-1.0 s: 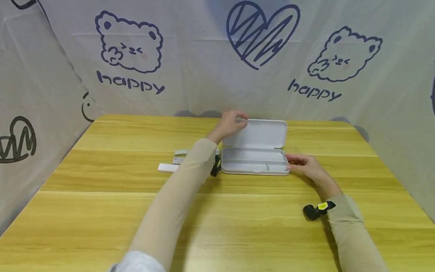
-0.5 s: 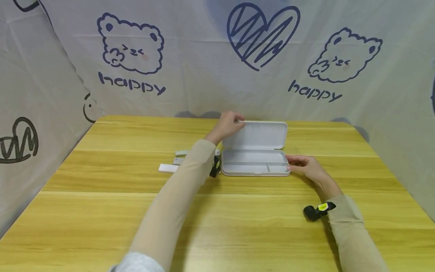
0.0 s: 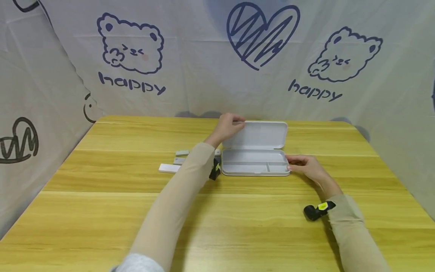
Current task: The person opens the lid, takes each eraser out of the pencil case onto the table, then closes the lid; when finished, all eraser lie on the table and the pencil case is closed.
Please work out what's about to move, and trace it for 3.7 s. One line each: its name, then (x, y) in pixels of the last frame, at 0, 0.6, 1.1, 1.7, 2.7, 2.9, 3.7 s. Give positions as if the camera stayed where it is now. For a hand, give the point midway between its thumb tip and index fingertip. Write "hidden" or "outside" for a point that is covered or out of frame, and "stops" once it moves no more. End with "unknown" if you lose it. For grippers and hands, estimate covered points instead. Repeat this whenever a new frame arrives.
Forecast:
white pencil case: (255, 149) (256, 151) (257, 156) (257, 159) (257, 161) (257, 162) hidden
left hand: (243, 123) (242, 128) (242, 139) (243, 156) (246, 164) (246, 165) unknown

